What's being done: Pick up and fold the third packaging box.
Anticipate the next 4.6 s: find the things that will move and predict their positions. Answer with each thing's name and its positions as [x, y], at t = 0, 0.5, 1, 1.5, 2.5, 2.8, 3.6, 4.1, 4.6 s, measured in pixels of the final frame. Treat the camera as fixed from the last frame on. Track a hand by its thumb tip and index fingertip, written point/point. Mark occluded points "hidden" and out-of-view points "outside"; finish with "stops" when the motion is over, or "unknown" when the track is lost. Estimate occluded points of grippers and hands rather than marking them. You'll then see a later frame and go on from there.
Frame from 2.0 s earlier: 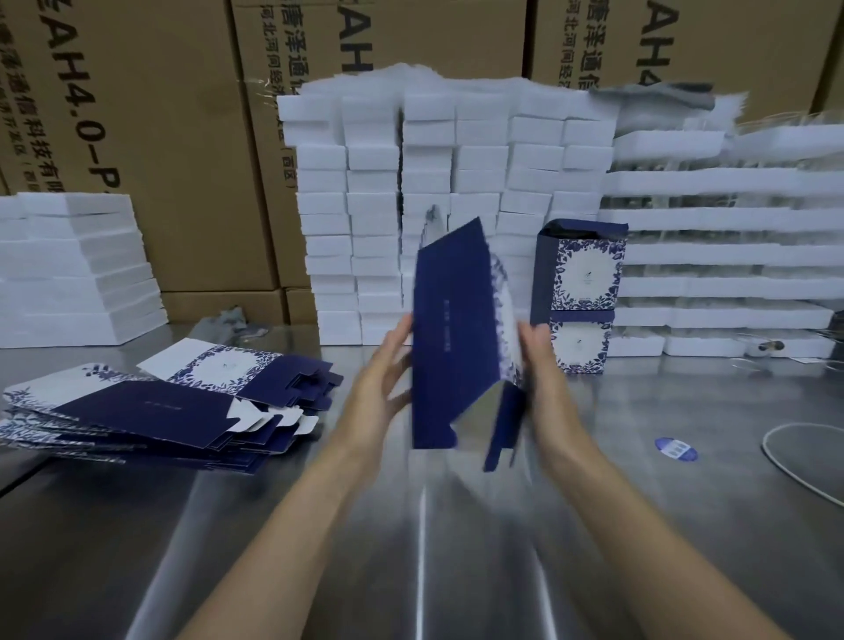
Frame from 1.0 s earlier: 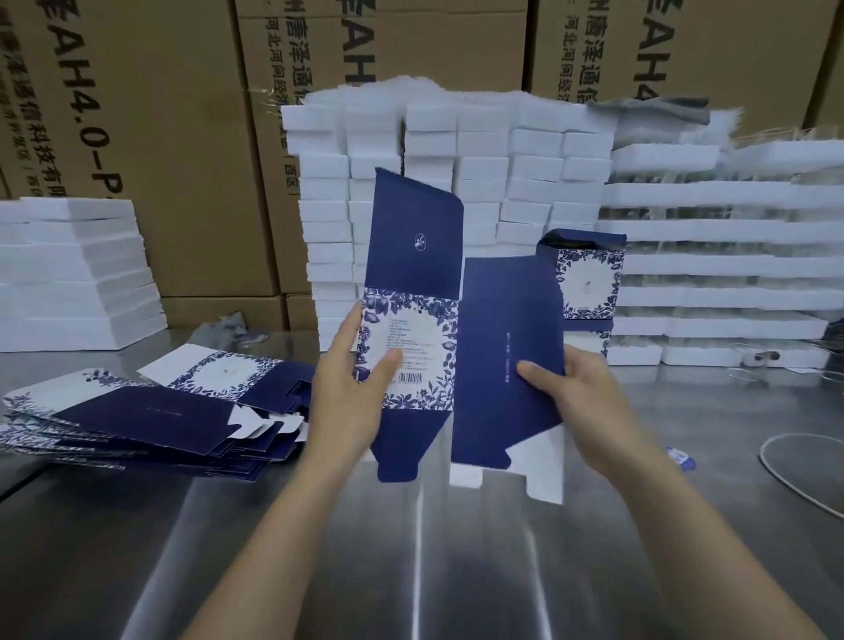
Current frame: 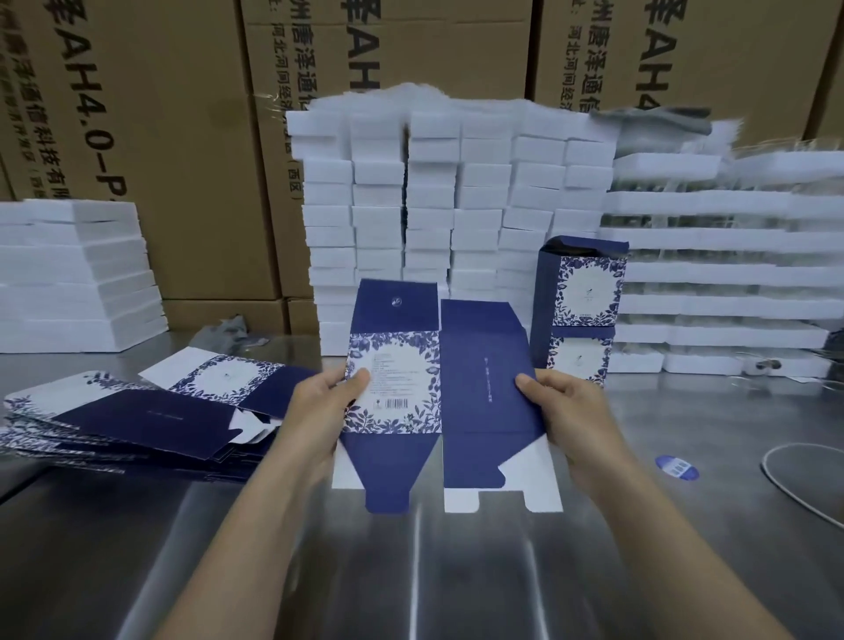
navy floral packaging box: [443, 387] [443, 382] [436, 357] [433, 387] [444, 428] [447, 430] [422, 392] [435, 386] [452, 373]
left hand: [370, 372]/[377, 365] [366, 363]/[383, 371] [357, 357]/[372, 362] [348, 360]/[365, 365] [362, 373]/[381, 385] [360, 374]/[377, 384] [333, 351]/[375, 361] [403, 361]/[404, 348] [380, 348]/[394, 365]
right hand: [517, 379]/[505, 380] [526, 360]/[497, 377] [528, 365]/[504, 372] [515, 365]/[496, 390] [519, 368]/[495, 389] [522, 370]/[496, 389] [496, 382]/[504, 384] [468, 393]/[467, 393] [521, 356]/[512, 362]

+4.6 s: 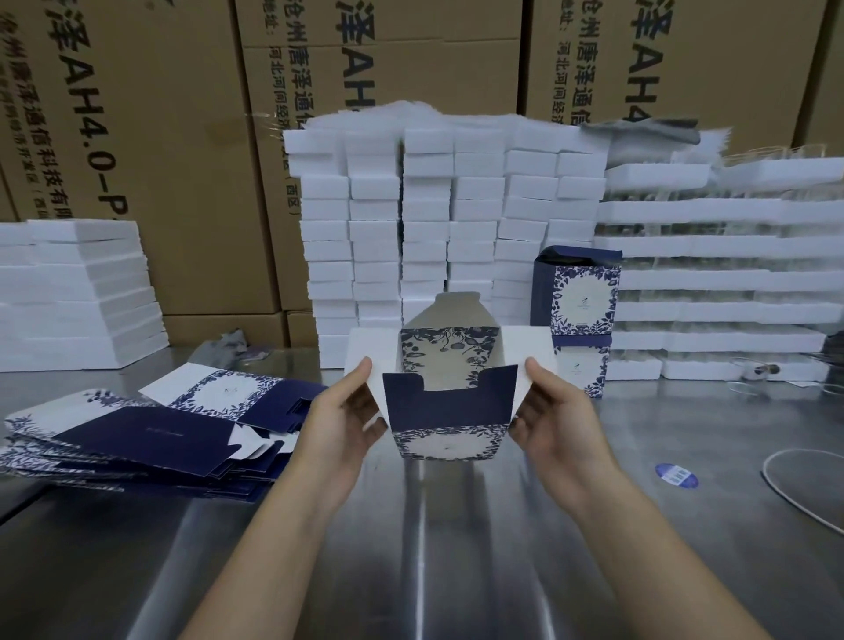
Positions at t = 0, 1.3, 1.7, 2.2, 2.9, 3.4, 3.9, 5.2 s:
navy floral packaging box: [448, 385] [437, 370] [445, 364] [483, 331] [459, 255] [463, 255] [454, 261] [466, 230]
left hand: [376, 361]/[391, 378] [413, 392]/[354, 328] [416, 388]/[356, 322] [439, 367]/[369, 303] [445, 308]/[461, 322] [448, 312]/[469, 325] [430, 318]/[449, 324] [455, 298]/[463, 324]
right hand: [516, 367]/[507, 373] [487, 386]/[544, 366] [482, 387]/[478, 415] [478, 364]/[471, 394] [446, 308]/[440, 329] [461, 307]/[456, 332] [476, 311]/[460, 324] [464, 307]/[455, 335]

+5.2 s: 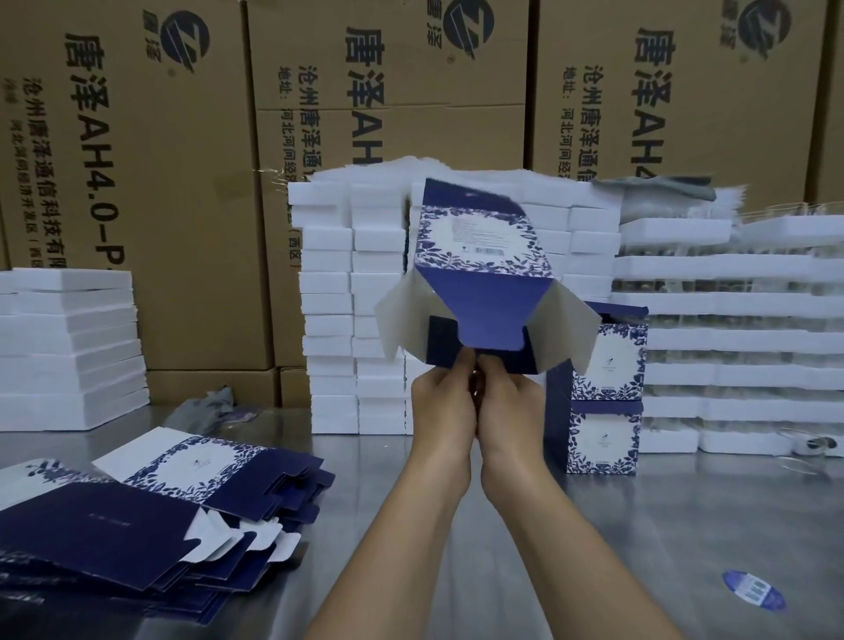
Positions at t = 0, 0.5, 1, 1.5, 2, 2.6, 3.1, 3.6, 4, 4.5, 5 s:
navy floral packaging box: [481, 280] [445, 304] [446, 307] [443, 273] [502, 206] [533, 278] [536, 243] [523, 244] [501, 258] [509, 255] [484, 250]
left hand: [469, 357]/[479, 389] [426, 360]/[457, 391] [434, 362]/[452, 380] [426, 336]/[431, 378] [442, 306]/[442, 329] [493, 333]/[446, 369] [489, 328]/[473, 351] [481, 323]/[468, 355] [467, 334]/[457, 360] [459, 330]/[445, 361] [476, 325]/[462, 361]
right hand: [479, 367]/[469, 401] [499, 358]/[464, 376] [474, 358]/[472, 388] [496, 301]/[498, 364] [528, 311]/[511, 294] [499, 344]/[499, 358] [499, 308]/[505, 341] [484, 325]/[491, 351] [495, 332]/[494, 351] [498, 319]/[490, 350] [487, 325]/[486, 357]

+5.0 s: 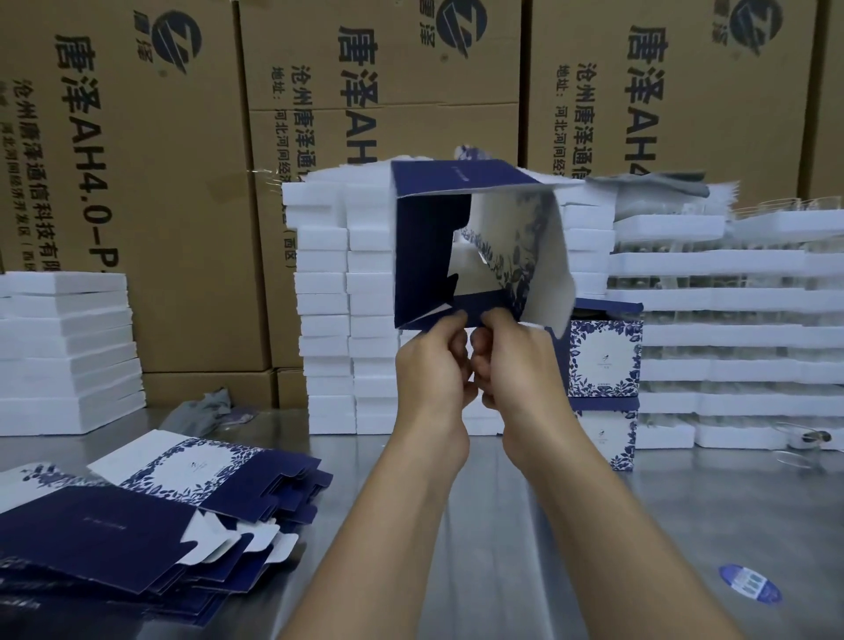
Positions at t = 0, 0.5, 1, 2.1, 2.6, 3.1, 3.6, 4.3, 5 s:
navy floral packaging box: [477, 248] [470, 257] [483, 253] [477, 321] [488, 328] [427, 325] [404, 268] [472, 250] [474, 240]
left hand: [470, 323]/[457, 359] [447, 329]/[427, 359] [449, 325]/[445, 350] [416, 278]/[429, 288] [465, 302]/[442, 325] [395, 343]/[398, 355] [411, 314]/[417, 316] [435, 305]/[441, 336] [442, 310]/[442, 339]
right hand: [481, 323]/[481, 354] [509, 327]/[514, 347] [484, 329]/[487, 351] [522, 318]/[557, 352] [530, 267]/[567, 352] [497, 265]/[485, 294] [473, 285]/[481, 318] [517, 294]/[511, 333] [468, 325]/[472, 346]

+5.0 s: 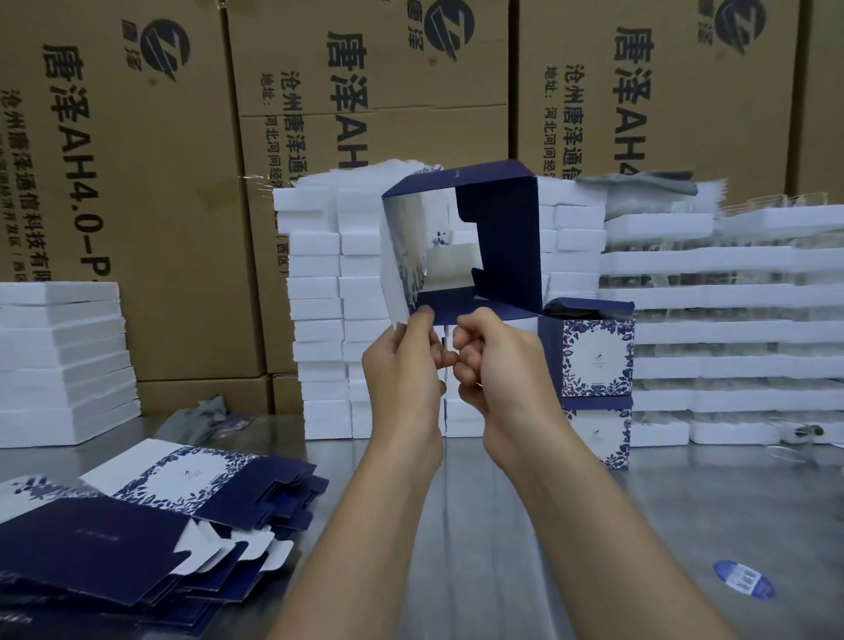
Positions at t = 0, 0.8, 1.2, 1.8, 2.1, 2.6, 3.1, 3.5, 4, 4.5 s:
navy floral packaging box: [462, 244] [426, 241] [427, 244] [421, 278] [421, 280] [461, 264] [449, 345] [468, 352] [455, 322] [454, 336]
left hand: [431, 314]/[432, 343] [455, 308]/[449, 351] [445, 312]/[437, 351] [411, 342]/[403, 363] [399, 341]/[395, 357] [441, 322]/[429, 353] [380, 284]/[396, 275] [416, 308]/[423, 306] [407, 299]/[387, 229] [416, 322]/[437, 292]
right hand: [458, 328]/[462, 349] [458, 324]/[469, 348] [479, 318]/[480, 344] [477, 343]/[476, 361] [479, 346]/[480, 364] [493, 333]/[495, 352] [511, 321]/[552, 350] [514, 312]/[566, 356] [493, 320]/[475, 302] [522, 361]/[494, 335]

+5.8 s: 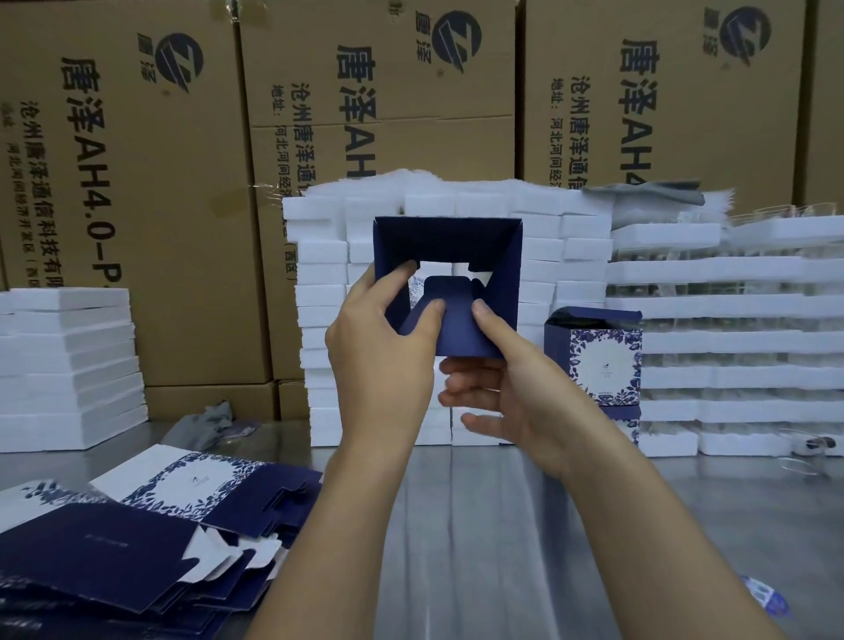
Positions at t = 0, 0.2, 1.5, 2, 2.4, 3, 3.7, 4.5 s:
navy floral packaging box: [447, 285] [462, 272] [505, 265] [511, 259] [478, 257] [454, 266] [464, 268] [453, 337]
left hand: [437, 297]/[416, 254] [441, 303]/[431, 262] [452, 338]/[439, 355] [454, 340]/[458, 358] [442, 328]/[426, 358] [434, 336]/[434, 363] [419, 328]/[411, 328] [447, 298]/[418, 321]
right hand: [466, 305]/[442, 370] [474, 315]/[468, 350] [482, 342]/[497, 356] [460, 346]/[469, 362] [468, 346]/[473, 360] [462, 348]/[473, 366] [504, 350]/[511, 363] [484, 308]/[504, 291]

